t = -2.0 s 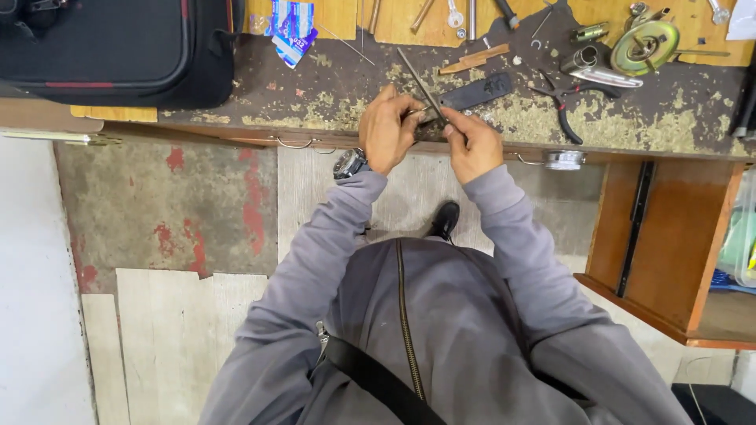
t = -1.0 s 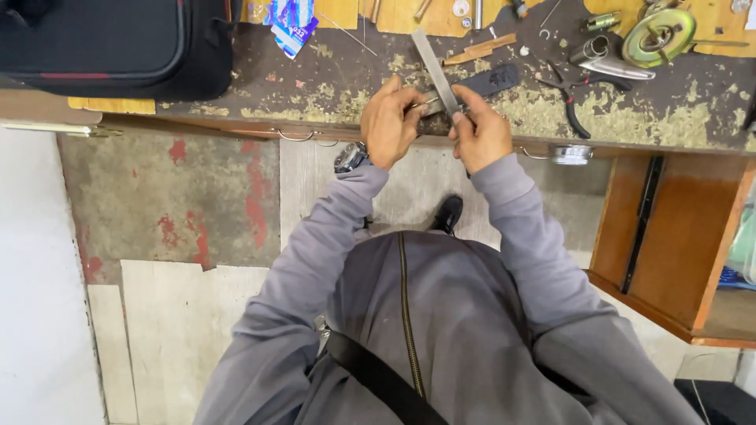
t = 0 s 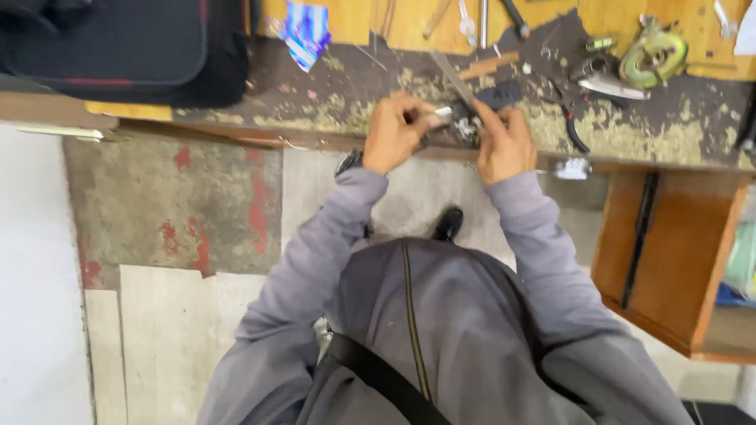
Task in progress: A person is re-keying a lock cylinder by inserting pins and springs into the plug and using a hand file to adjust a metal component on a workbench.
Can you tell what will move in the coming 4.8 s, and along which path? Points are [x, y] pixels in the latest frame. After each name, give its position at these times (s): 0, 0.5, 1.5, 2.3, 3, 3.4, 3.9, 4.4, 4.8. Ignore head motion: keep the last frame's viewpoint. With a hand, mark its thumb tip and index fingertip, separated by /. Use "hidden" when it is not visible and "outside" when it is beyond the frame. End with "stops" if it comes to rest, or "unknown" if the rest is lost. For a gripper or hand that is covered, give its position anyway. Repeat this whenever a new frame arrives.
flat metal hand file with black handle: [461, 91] [468, 95] [436, 103] [437, 101] [452, 95] [456, 95] [465, 101] [441, 104] [433, 101]
small silver key being filed: [437, 113] [491, 124] [426, 121] [429, 122] [436, 116] [497, 124] [438, 122] [438, 119] [436, 125]
left hand: [438, 120]/[436, 114] [501, 131]/[498, 117] [428, 121]/[431, 117] [427, 122]/[430, 123] [436, 124]/[435, 116] [506, 136]/[502, 114] [435, 125]/[437, 118] stops
right hand: [486, 129]/[475, 106] [489, 131]/[484, 111] [458, 136]/[453, 109] [454, 129]/[449, 109] [479, 129]/[468, 105] [480, 127]/[475, 117] [490, 129]/[481, 111] [469, 135]/[458, 117] [456, 140]/[451, 119]

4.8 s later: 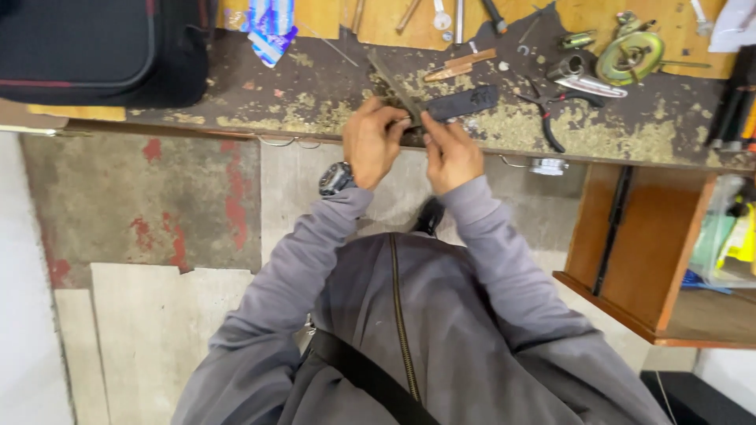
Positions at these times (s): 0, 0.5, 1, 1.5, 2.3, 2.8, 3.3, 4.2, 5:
flat metal hand file with black handle: [404, 98] [405, 84] [415, 96] [423, 97] [434, 89] [438, 88] [447, 95] [416, 98] [397, 98]
small silver key being filed: [408, 124] [401, 121] [409, 120] [415, 124] [389, 130] [392, 121] [407, 119] stops
left hand: [408, 120]/[406, 116] [400, 121]/[402, 116] [407, 120]/[413, 116] [412, 124]/[420, 122] [395, 137]/[393, 122] [395, 121]/[396, 113] [398, 117]/[404, 117] stops
right hand: [429, 139]/[423, 117] [424, 118]/[418, 100] [435, 131]/[428, 104] [444, 129]/[436, 105] [442, 124]/[449, 102] [440, 123]/[454, 105] [448, 137]/[453, 121] [446, 136]/[433, 113] [424, 121]/[414, 105]

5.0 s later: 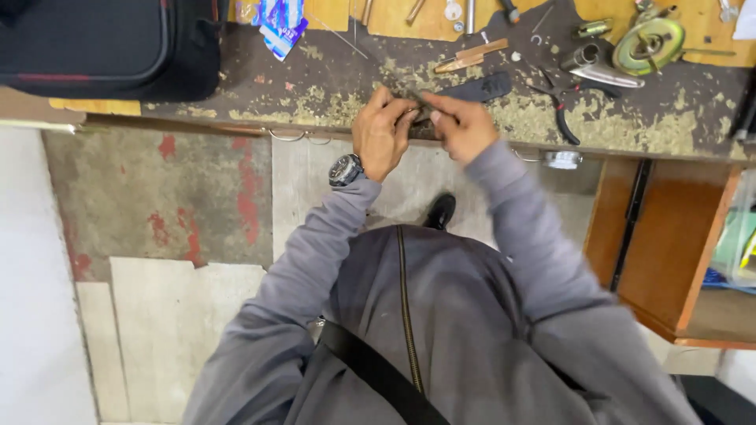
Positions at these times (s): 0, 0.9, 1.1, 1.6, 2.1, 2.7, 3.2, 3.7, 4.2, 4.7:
flat metal hand file with black handle: [408, 91] [500, 85] stops
small silver key being filed: [416, 112] [486, 143] [522, 173] [550, 138] [519, 103] [593, 11] outside outside outside outside
left hand: [414, 106]/[415, 107] [474, 156]/[476, 144] [526, 180]/[524, 161] [323, 38]/[315, 19] outside outside outside outside outside outside
right hand: [435, 114]/[425, 98] [472, 172]/[482, 147] [524, 175]/[515, 158] [568, 141]/[566, 134] [538, 104]/[530, 98] [618, 11]/outside outside outside outside outside

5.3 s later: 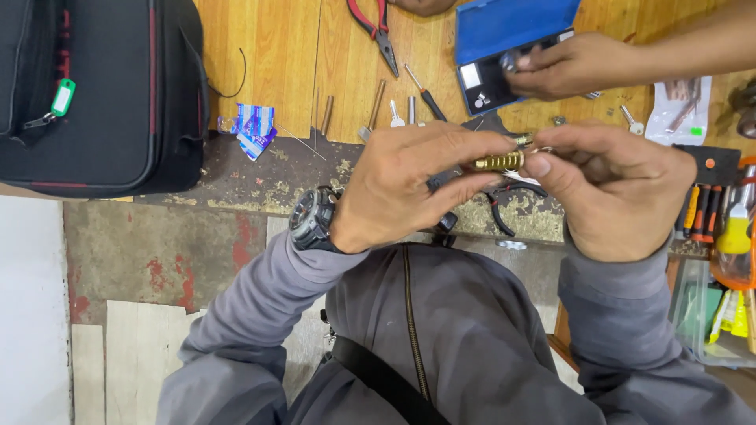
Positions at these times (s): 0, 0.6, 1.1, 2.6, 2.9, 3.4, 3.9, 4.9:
flat metal hand file with black handle: [442, 217] [442, 217] [442, 217] [442, 217] [442, 217] [400, 194] [368, 215] [366, 197]
small silver key being filed: [535, 151] [540, 156] [532, 159] [389, 200] [404, 199] [378, 206] [370, 207] [368, 205]
brass lock cylinder plug: [499, 162] [500, 172] [492, 180] hidden [334, 85] [334, 85] hidden hidden
left hand: [500, 179]/[509, 144] [509, 180]/[513, 157] [505, 189]/[510, 161] [389, 197]/[399, 186] [395, 211]/[405, 194] [373, 210]/[375, 206] [365, 209]/[371, 203] [366, 206]/[373, 205]
right hand: [524, 150]/[544, 131] [529, 155]/[559, 132] [522, 159]/[549, 133] [391, 212]/[390, 203] [408, 212]/[409, 198] [424, 211]/[428, 188] [405, 226]/[406, 213] [391, 213]/[406, 221]

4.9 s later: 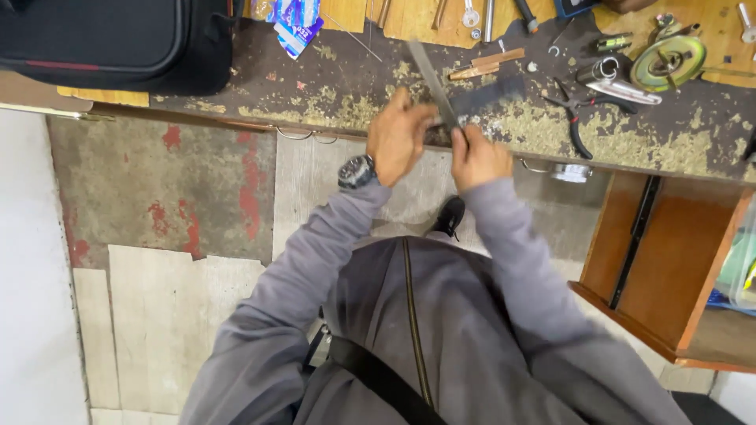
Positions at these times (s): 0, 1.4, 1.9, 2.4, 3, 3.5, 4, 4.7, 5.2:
flat metal hand file with black handle: [442, 99] [425, 92] [437, 91] [453, 87] [438, 100] [444, 121] [433, 95] [453, 93] [435, 106]
right hand: [450, 133]/[461, 145] [446, 121]/[438, 100] [455, 124]/[452, 102] [475, 129]/[471, 103] [461, 136]/[454, 113] [459, 176]/[460, 138] [457, 129]/[451, 107] [473, 125]/[463, 108] [455, 149]/[450, 126]

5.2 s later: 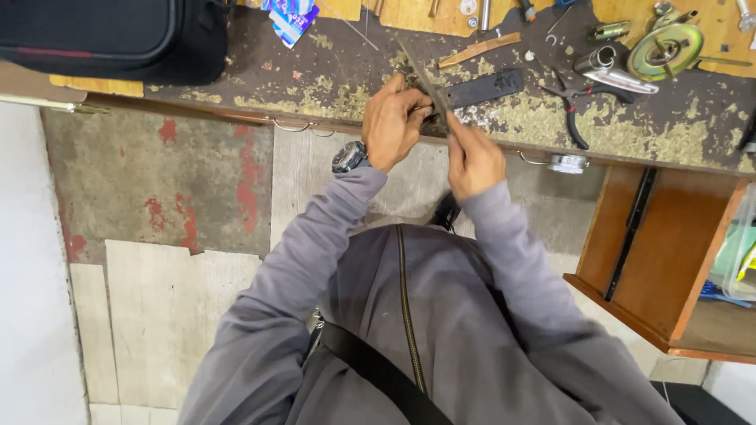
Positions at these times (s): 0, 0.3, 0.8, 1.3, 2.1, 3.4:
flat metal hand file with black handle: [432, 94] [429, 90] [434, 78] [447, 69] [440, 94] [468, 77]
right hand: [452, 138]/[447, 116] [447, 106]/[437, 89] [453, 112]/[447, 87] [472, 118]/[461, 85] [459, 132]/[457, 104] [481, 111]/[479, 85]

